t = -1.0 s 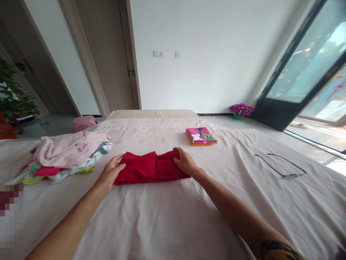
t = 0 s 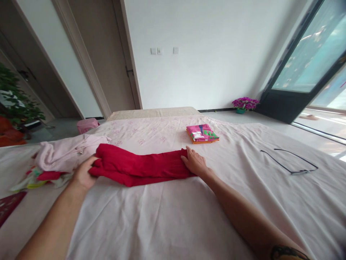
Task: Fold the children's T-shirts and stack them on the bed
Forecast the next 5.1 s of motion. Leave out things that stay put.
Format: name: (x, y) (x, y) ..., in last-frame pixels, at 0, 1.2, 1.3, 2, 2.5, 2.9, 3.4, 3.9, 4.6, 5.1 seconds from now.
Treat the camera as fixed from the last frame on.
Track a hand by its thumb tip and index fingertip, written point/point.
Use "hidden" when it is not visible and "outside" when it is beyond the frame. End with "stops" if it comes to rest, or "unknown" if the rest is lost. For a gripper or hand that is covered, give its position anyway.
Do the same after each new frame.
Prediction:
red T-shirt: (142, 167) (150, 168) (151, 167) (150, 167) (153, 167) (160, 166) (160, 166) (153, 165) stops
left hand: (107, 158)/(107, 158) (112, 166)/(115, 165) (111, 158)/(113, 157) (114, 155)/(117, 152) (104, 184)/(112, 183) (121, 172)/(129, 172) (148, 179)/(151, 168) (172, 169)/(176, 160) (169, 154)/(171, 152) (168, 154)/(169, 150)
right hand: (182, 156)/(186, 148) (164, 164)/(163, 166) (164, 157)/(164, 159) (156, 163)/(151, 158) (166, 170)/(161, 170) (196, 146)/(199, 144) (198, 148)/(198, 141) (196, 157)/(192, 144) (195, 146)/(188, 141) (191, 143)/(187, 136)

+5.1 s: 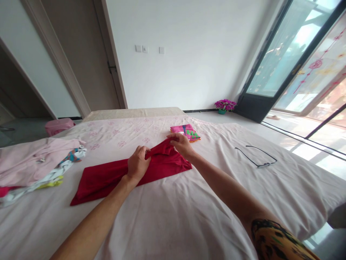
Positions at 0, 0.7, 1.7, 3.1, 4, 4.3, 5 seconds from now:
red T-shirt: (132, 170) (132, 170) (135, 171) (131, 172) (155, 165) (158, 165) (153, 167)
left hand: (148, 156)/(150, 152) (150, 175)/(160, 173) (96, 191)/(103, 189) (94, 178)/(92, 179) (150, 157)/(144, 146) (156, 155)/(150, 147) (137, 160)/(130, 154)
right hand: (171, 143)/(167, 137) (180, 158)/(178, 151) (163, 161)/(163, 151) (167, 159)/(168, 149) stops

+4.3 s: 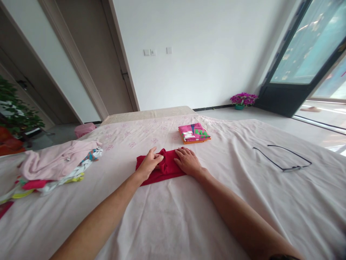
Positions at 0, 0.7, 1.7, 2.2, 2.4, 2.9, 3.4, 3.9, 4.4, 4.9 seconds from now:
red T-shirt: (164, 165) (159, 167) (134, 172) (140, 173) (148, 174) (156, 170) (159, 165) (156, 175) (157, 169) (155, 168)
left hand: (161, 156)/(156, 147) (144, 160)/(138, 154) (120, 160)/(121, 156) (134, 155)/(135, 148) (147, 152)/(145, 146) (148, 159)/(149, 150) (168, 185)/(164, 163) (155, 165)/(156, 157) (155, 183)/(157, 174) (153, 183)/(157, 176)
right hand: (175, 159)/(175, 151) (175, 159)/(175, 151) (144, 183)/(140, 174) (143, 181)/(140, 180) (153, 155)/(149, 161) (159, 157)/(155, 160) (170, 169)/(165, 163) (156, 170)/(155, 159) (172, 170)/(170, 163) (171, 182)/(166, 177)

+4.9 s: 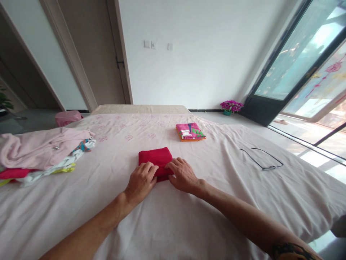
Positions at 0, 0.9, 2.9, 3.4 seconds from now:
red T-shirt: (157, 162) (157, 162) hidden (191, 127)
left hand: (154, 176)/(159, 170) (155, 184)/(157, 175) (146, 167)/(156, 166) (147, 168)/(156, 168)

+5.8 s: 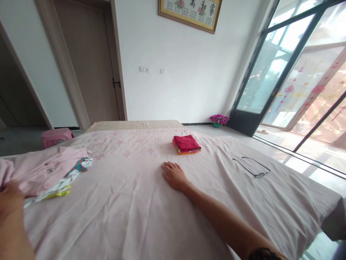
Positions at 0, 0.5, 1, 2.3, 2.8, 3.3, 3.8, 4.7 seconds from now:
pale pink T-shirt with butterfly print: (51, 159) (37, 158) (121, 175) (120, 173) (124, 174) (124, 183) (144, 173) (151, 168)
right hand: (164, 174)/(162, 167) (165, 173)/(162, 166) (166, 172)/(163, 167) (168, 171)/(164, 167) (163, 179)/(157, 177) (152, 183)/(150, 182) (170, 160)/(167, 164) (177, 160)/(175, 162)

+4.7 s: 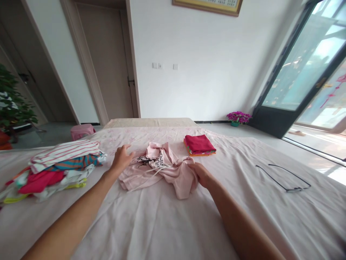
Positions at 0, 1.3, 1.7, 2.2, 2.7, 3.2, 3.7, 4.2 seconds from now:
pale pink T-shirt with butterfly print: (159, 169) (142, 154) (150, 133) (150, 158) (151, 167) (151, 168) (150, 169) (145, 169)
left hand: (135, 151)/(132, 145) (107, 143)/(109, 144) (103, 130)/(107, 128) (111, 176)/(122, 167) (102, 186)/(107, 189) (123, 169)/(129, 168) (132, 171)/(133, 163) (132, 170)/(134, 162)
right hand: (187, 164)/(185, 166) (178, 130)/(178, 134) (185, 123)/(180, 125) (181, 173)/(180, 169) (197, 199)/(191, 192) (178, 163)/(174, 159) (166, 139)/(165, 138) (160, 136)/(160, 138)

